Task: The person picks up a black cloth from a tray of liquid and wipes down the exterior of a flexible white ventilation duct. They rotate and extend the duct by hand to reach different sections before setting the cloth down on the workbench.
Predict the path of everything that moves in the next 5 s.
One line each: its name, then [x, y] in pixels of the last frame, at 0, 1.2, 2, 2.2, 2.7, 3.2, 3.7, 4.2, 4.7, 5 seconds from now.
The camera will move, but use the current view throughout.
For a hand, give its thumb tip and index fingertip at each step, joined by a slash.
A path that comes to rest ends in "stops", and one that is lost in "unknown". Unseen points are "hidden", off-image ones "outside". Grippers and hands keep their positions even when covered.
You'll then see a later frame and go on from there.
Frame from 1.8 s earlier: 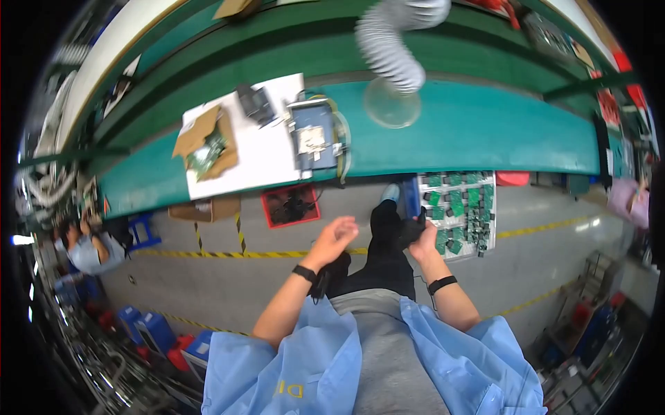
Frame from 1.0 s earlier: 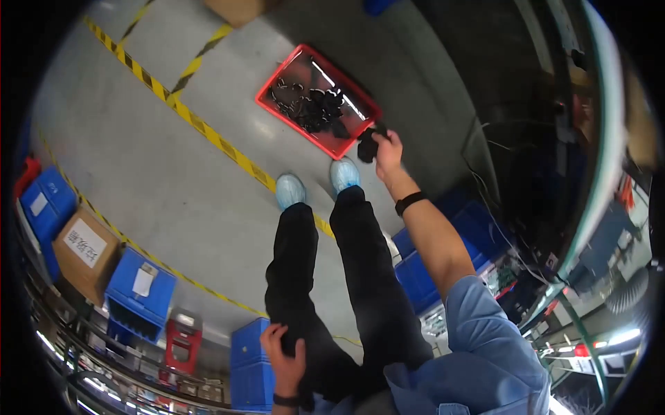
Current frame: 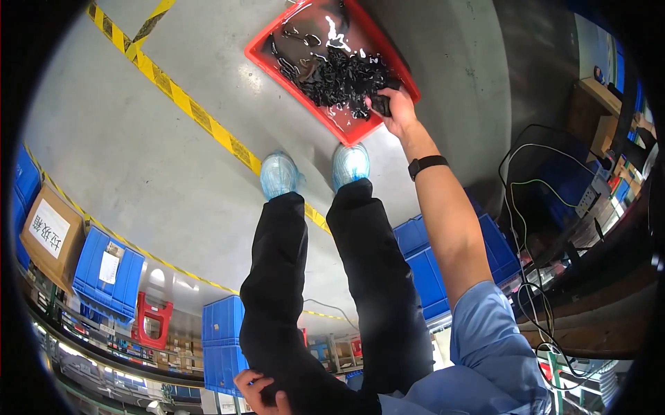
black cloth: [381, 103] [389, 118] [365, 110] [364, 110] [379, 112] [362, 102] [366, 106] [371, 143] [446, 293] [476, 393]
left hand: [284, 390]/[269, 379] [288, 358]/[278, 354] [281, 364]/[272, 360] [283, 366]/[276, 362] [277, 364]/[269, 361] [270, 363]/[262, 360] [273, 360]/[264, 357] [285, 367]/[277, 361] unknown
right hand: [382, 80]/[379, 79] [386, 98]/[380, 97] [369, 89]/[362, 90] [371, 95]/[368, 90] [379, 90]/[374, 96] [371, 87]/[366, 100] [367, 88]/[360, 91] [381, 115]/[374, 125] [472, 269]/[447, 281] [500, 397]/[486, 388]

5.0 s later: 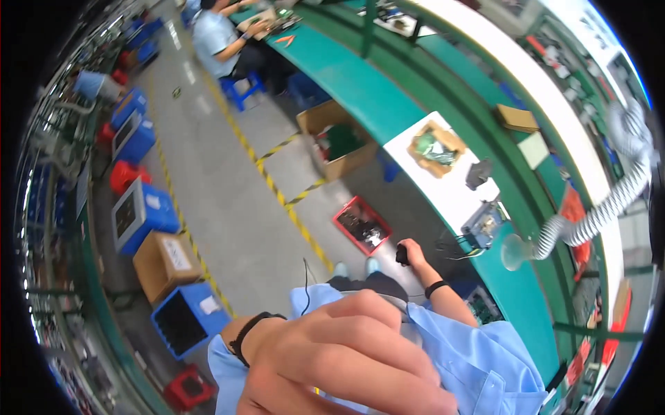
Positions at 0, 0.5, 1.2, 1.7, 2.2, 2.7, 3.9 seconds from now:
black cloth: [401, 254] [433, 305] [589, 270] [643, 175] [611, 220] [628, 232] [641, 175]
flexible white ventilation duct: [592, 223] [592, 223] [592, 223] [633, 214] [623, 205] [613, 201] [610, 217]
left hand: outside outside/[437, 396] [579, 214]/[581, 199] [628, 171]/[626, 175] [627, 186]/[625, 185] [619, 197]/[614, 192] [604, 231]/[607, 202]
right hand: [403, 242]/[398, 245] [438, 294]/[434, 296] [587, 269]/[594, 265] [641, 184]/[644, 178] [607, 229]/[611, 223] [624, 237]/[630, 233] [635, 199]/[638, 191]

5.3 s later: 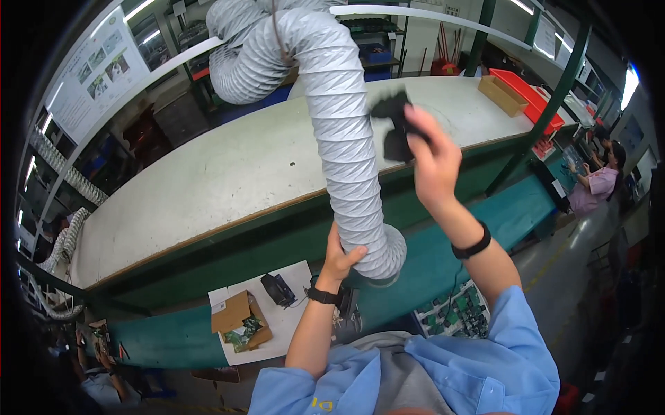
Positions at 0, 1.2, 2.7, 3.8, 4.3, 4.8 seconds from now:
black cloth: [396, 127] [381, 252] [462, 203] [454, 382] outside outside
flexible white ventilation duct: [348, 161] [304, 201] [415, 198] [410, 385] outside outside
left hand: [365, 247]/[352, 210] [369, 273]/[339, 248] [439, 279]/[411, 237] outside/[415, 400] outside outside
right hand: [408, 142]/[397, 120] [389, 255]/[379, 246] [436, 222]/[447, 191] [460, 381]/[456, 372] outside outside

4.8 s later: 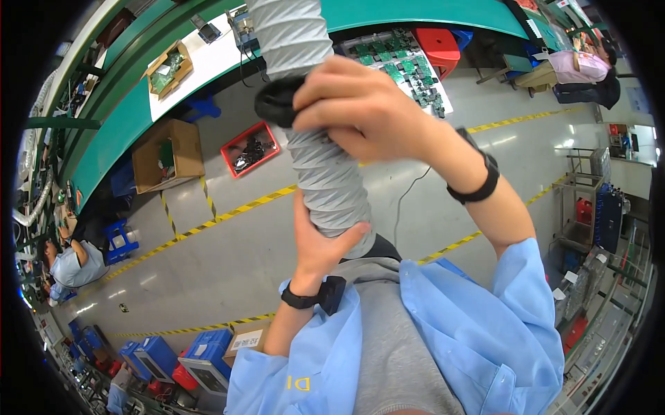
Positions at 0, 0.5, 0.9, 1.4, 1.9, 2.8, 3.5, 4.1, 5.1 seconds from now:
black cloth: [281, 101] [298, 101] [354, 151] [358, 204] [394, 193] [313, 284] [361, 274] [375, 273] [382, 244]
flexible white ventilation duct: [317, 150] [325, 162] [291, 82] [277, 58] [295, 145] [299, 182] [304, 179] [291, 175] [291, 170]
left hand: [367, 227]/[323, 176] [364, 280]/[331, 228] [355, 271]/[320, 222] [306, 252]/[325, 207] [340, 288]/[346, 233] [305, 286]/[316, 259] [287, 278]/[315, 240] [291, 296]/[327, 250] [285, 292]/[333, 240]
right hand: [329, 123]/[303, 124] [340, 97]/[324, 95] [361, 120]/[338, 117] [338, 215]/[322, 177] [422, 211]/[393, 180] [337, 300]/[338, 304] [362, 294]/[362, 296] [375, 298]/[372, 296] [371, 280]/[372, 275]

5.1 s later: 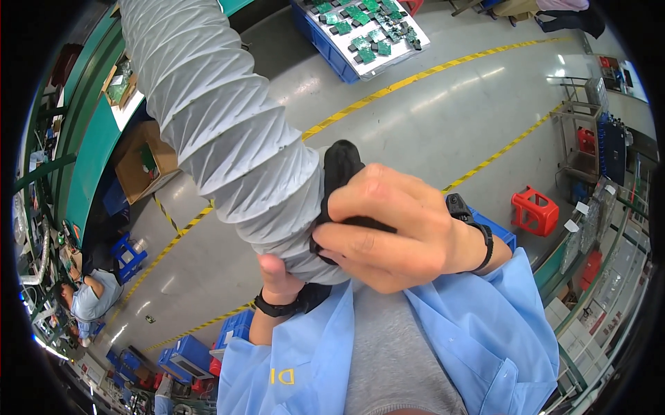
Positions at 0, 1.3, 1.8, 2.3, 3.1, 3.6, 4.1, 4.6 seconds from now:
black cloth: [339, 187] [339, 162] [288, 147] [277, 147] [315, 120] hidden hidden hidden
flexible white ventilation duct: [223, 130] [229, 123] [242, 75] [204, 75] [146, 36] hidden hidden hidden
left hand: [244, 270]/[298, 195] [260, 272]/[285, 198] [306, 247]/[306, 190] [258, 201]/[281, 179] [110, 128]/[197, 14] unknown
right hand: [338, 237]/[330, 232] [351, 210]/[340, 210] [300, 213]/[301, 213] [290, 265]/[288, 263] [302, 138]/[285, 100] outside outside outside

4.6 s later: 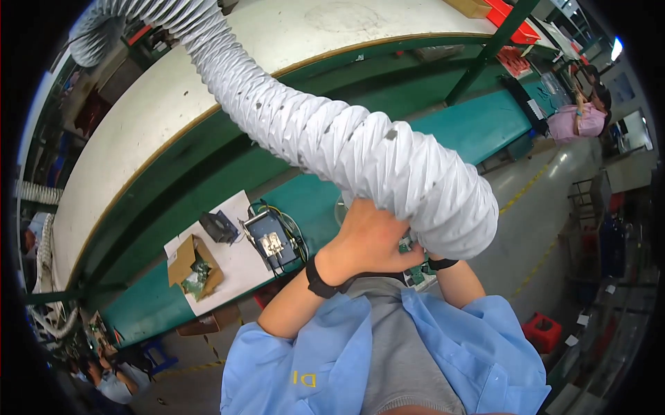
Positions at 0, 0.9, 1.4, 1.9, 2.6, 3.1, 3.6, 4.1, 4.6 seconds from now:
black cloth: hidden [407, 174] [329, 134] [332, 148] [329, 149] [323, 170] [366, 140] [341, 168] [340, 162]
flexible white ventilation duct: [353, 150] [264, 151] [254, 127] [254, 135] [253, 126] [247, 124] [254, 125] [250, 121] [248, 127]
left hand: [412, 247]/[410, 216] [252, 228]/[318, 140] [273, 198]/[330, 153] [294, 193]/[325, 162] [275, 181]/[309, 149] [272, 164]/[308, 153] [258, 161]/[297, 142] [271, 165]/[305, 149] [281, 168]/[308, 155]
right hand: [409, 214]/[426, 178] [402, 182]/[402, 167] [353, 153]/[340, 133] [360, 150]/[363, 139] [353, 149]/[346, 135] [358, 182]/[347, 168] [377, 152]/[372, 135] [372, 178]/[366, 162] [369, 184]/[373, 174]

